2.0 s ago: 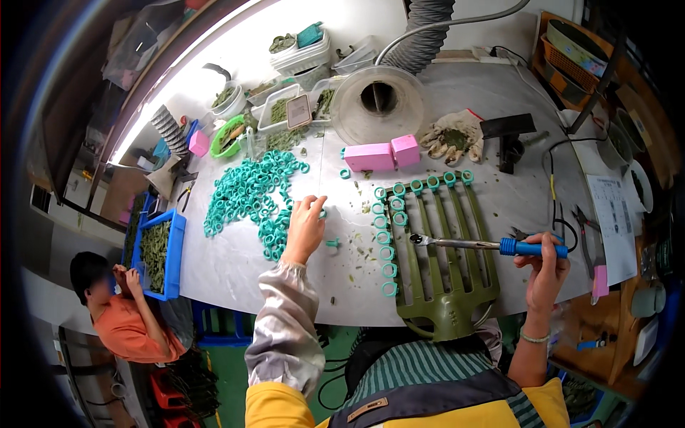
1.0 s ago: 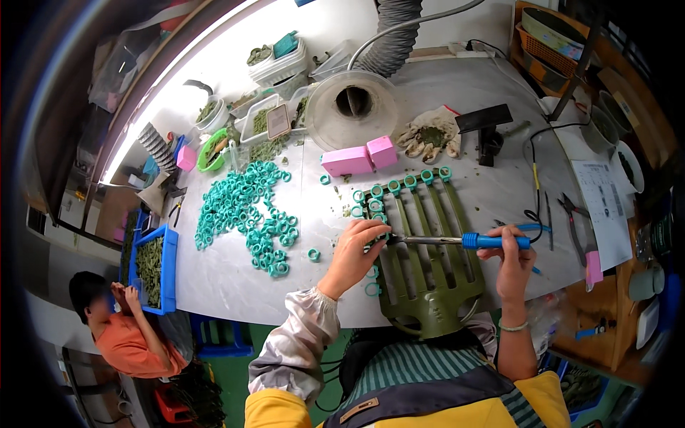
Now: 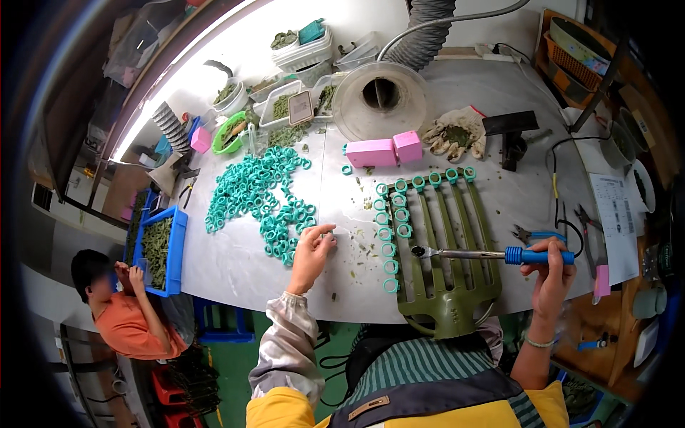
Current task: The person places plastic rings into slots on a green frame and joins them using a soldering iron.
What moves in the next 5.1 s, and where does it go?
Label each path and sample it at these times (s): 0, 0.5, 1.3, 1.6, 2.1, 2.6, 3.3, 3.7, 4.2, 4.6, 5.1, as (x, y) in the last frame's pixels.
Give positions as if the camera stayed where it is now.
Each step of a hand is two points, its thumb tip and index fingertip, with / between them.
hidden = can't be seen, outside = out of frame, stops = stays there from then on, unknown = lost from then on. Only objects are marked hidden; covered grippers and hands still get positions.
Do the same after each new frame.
blue-handled soldering iron: (507, 255) (504, 258) (507, 264) (511, 263) (508, 268) (513, 271) (518, 278) (501, 278) (529, 272) (530, 257) (533, 253)
teal plastic ring: (326, 236) (405, 250) stops
teal plastic ring: hidden hidden hidden (313, 224) (407, 263) stops
teal plastic ring: hidden hidden hidden (346, 240) (346, 240) (346, 240) (381, 268) (415, 285) stops
left hand: (331, 238)/(333, 227) (398, 255)/(409, 239) (301, 229)/(302, 221) (314, 231)/(315, 220) (402, 274)/(413, 258) (409, 272)/(417, 259) (383, 277)/(385, 258) (412, 294)/(420, 278) (323, 248)/(307, 229) (306, 220)/(297, 210) (321, 200)/(316, 199)
right hand: (554, 244)/(537, 253) (549, 248)/(533, 256) (554, 249)/(537, 258) (558, 250)/(541, 259) (554, 254)/(537, 262) (560, 254)/(543, 265) (566, 261)/(548, 270) (547, 260)/(531, 272) (576, 256)/(560, 265) (577, 242)/(563, 251) (582, 239)/(566, 244)

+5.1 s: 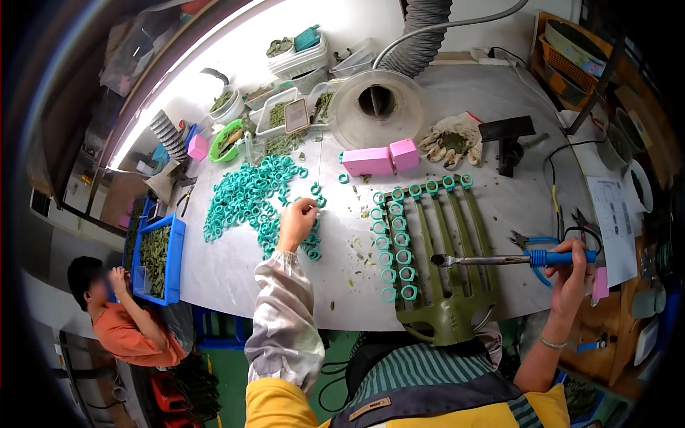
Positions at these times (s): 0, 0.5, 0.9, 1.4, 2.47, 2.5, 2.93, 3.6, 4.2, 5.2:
blue-handled soldering iron: (531, 259) (528, 253) (528, 251) (511, 231) (514, 238) (514, 238) (516, 239) (498, 233) (515, 244) (501, 245)
teal plastic ring: hidden (332, 227) (328, 225) (400, 210) (415, 204) stops
teal plastic ring: hidden hidden hidden hidden hidden hidden (300, 206) (420, 221) stops
left hand: (319, 209)/(314, 207) (335, 224)/(332, 216) (334, 229)/(331, 215) (403, 217)/(410, 203) (297, 222)/(303, 209) (297, 221)/(303, 209) (304, 211)/(305, 203) (416, 229)/(424, 216) (302, 198)/(291, 194) (416, 246)/(427, 231)
right hand: (579, 244)/(564, 250) (575, 241)/(560, 246) (575, 241)/(559, 245) (554, 225)/(539, 229) (561, 229)/(545, 234) (561, 229)/(545, 234) (564, 232)/(547, 237) (538, 227)/(522, 233) (560, 233)/(546, 237) (543, 238)/(528, 245)

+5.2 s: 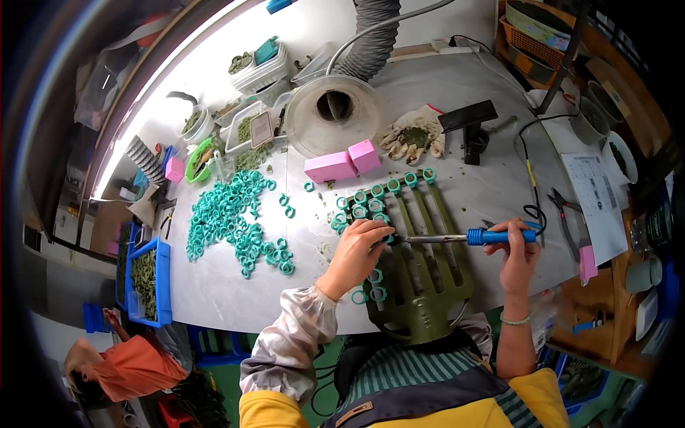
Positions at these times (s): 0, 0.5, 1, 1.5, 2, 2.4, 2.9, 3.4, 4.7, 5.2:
blue-handled soldering iron: (469, 236) (491, 247) (493, 250) (496, 251) (475, 248) (498, 257) (501, 258) (502, 259) (508, 266) (504, 270)
teal plastic ring: hidden hidden (302, 246) (326, 251) (392, 255) stops
teal plastic ring: hidden hidden hidden hidden hidden hidden (316, 239) (343, 255) (395, 267) (395, 267)
teal plastic ring: hidden hidden hidden hidden hidden hidden hidden hidden (322, 240) (396, 285)
left hand: (382, 246)/(392, 230) (298, 225)/(292, 225) (306, 249)/(298, 250) (331, 258)/(332, 244) (389, 261)/(396, 246) (351, 242)/(352, 228) (316, 243)/(319, 233) (344, 262)/(346, 245) (321, 233)/(323, 237) (395, 293)/(401, 277)
right hand: (513, 224)/(498, 233) (539, 229)/(523, 239) (542, 230)/(525, 239) (544, 232)/(528, 240) (520, 232)/(505, 242) (547, 238)/(530, 246) (550, 238)/(533, 247) (552, 240)/(536, 248) (555, 243)/(539, 255) (551, 247)/(535, 258)

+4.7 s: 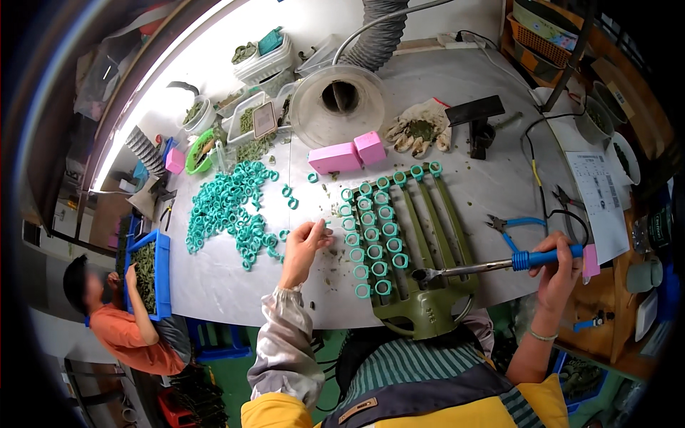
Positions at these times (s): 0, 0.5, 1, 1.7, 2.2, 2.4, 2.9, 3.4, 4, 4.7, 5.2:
blue-handled soldering iron: (514, 261) (510, 266) (519, 265) (519, 238) (486, 202) (483, 202) (505, 217) (506, 217) (502, 218) (510, 224) (509, 229)
teal plastic ring: (326, 231) (402, 278) stops
teal plastic ring: hidden hidden hidden (307, 231) (402, 194) stops
teal plastic ring: hidden hidden hidden hidden hidden hidden (297, 201) (286, 208) (396, 206) (405, 206) (405, 206)
left hand: (325, 225)/(327, 229) (400, 286)/(407, 270) (407, 288)/(415, 270) (310, 240)/(307, 224) (400, 201)/(405, 186) (399, 201)/(404, 187) (297, 204)/(297, 194) (290, 206)/(290, 201) (394, 216)/(401, 199) (384, 209)/(389, 193) (290, 240)/(278, 242)
right hand: (561, 240)/(545, 251) (557, 243)/(540, 254) (565, 242)/(551, 252) (567, 223)/(551, 228) (529, 194)/(513, 200) (526, 194)/(512, 201) (553, 204)/(537, 209) (554, 206)/(538, 211) (548, 208)/(533, 211) (558, 211)/(542, 217) (560, 216)/(544, 222)

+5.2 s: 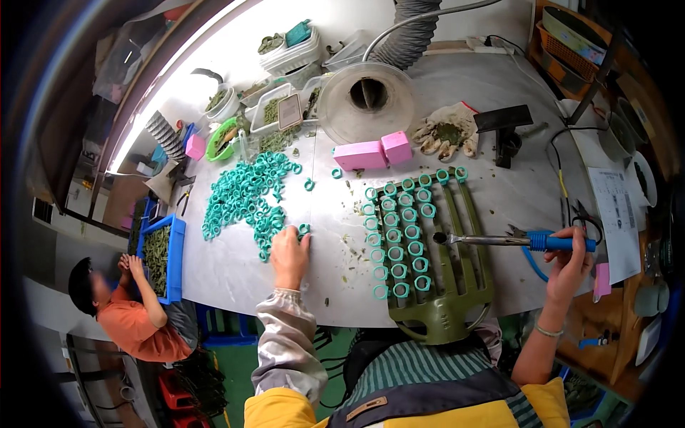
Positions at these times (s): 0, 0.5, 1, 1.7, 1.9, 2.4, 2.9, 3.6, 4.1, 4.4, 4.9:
blue-handled soldering iron: (529, 241) (532, 242) (538, 244) (539, 244) (540, 245) (519, 239) (537, 249) (542, 252) (527, 252) (536, 255) (541, 259)
teal plastic ring: hidden hidden (328, 234) (331, 244) (335, 236) (431, 228) stops
teal plastic ring: hidden hidden hidden hidden hidden hidden hidden (332, 231) (432, 245) (432, 245) (428, 240)
left hand: (308, 235)/(296, 236) (281, 238)/(281, 224) (321, 239)/(327, 231) (333, 253)/(332, 232) (336, 245)/(335, 226) (430, 237)/(438, 221) (353, 211)/(358, 201) (338, 238)/(338, 224) (434, 254)/(443, 238) (434, 254)/(442, 239) (307, 217)/(298, 215)
right hand: (579, 232)/(562, 237) (582, 232)/(564, 237) (587, 235)/(570, 240) (588, 237)/(572, 240) (587, 237)/(570, 242) (565, 233)/(549, 235) (585, 238)/(569, 243) (589, 241)/(574, 247) (574, 243)/(559, 244) (582, 245)/(569, 245) (589, 246)/(574, 251)

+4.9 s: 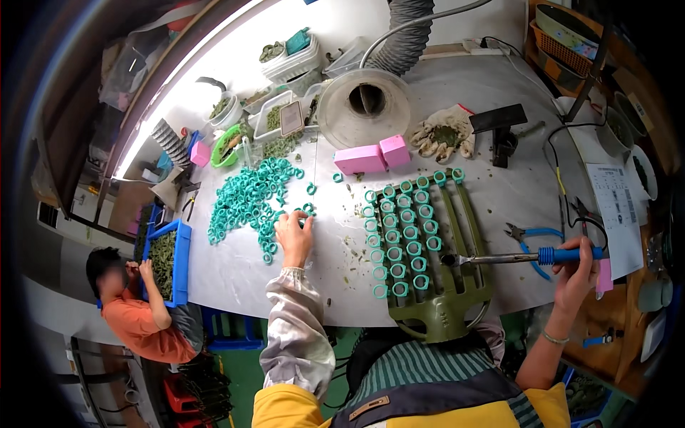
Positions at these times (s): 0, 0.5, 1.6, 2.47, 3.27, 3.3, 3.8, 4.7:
blue-handled soldering iron: (539, 256) (544, 260) (543, 266) (542, 271) (562, 267) (564, 267) (556, 243) (518, 222)
olive green slotted frame: (433, 261) (433, 261) (433, 261) (433, 261) (430, 260) (431, 259) (405, 261) (404, 263)
teal plastic ring: (303, 220) (405, 258) (427, 259) stops
left hand: (310, 220)/(301, 218) (411, 264)/(421, 245) (335, 232)/(332, 222) (430, 288)/(440, 267) (412, 340)/(409, 326) (412, 344)/(408, 331) (378, 332)/(371, 315) (381, 220)/(386, 207)
right hand: (587, 242)/(572, 247) (590, 247)/(576, 250) (589, 250)/(575, 254) (588, 254)/(574, 258) (608, 258)/(593, 261) (609, 258)/(594, 260) (603, 234)/(587, 240) (565, 216)/(551, 219)

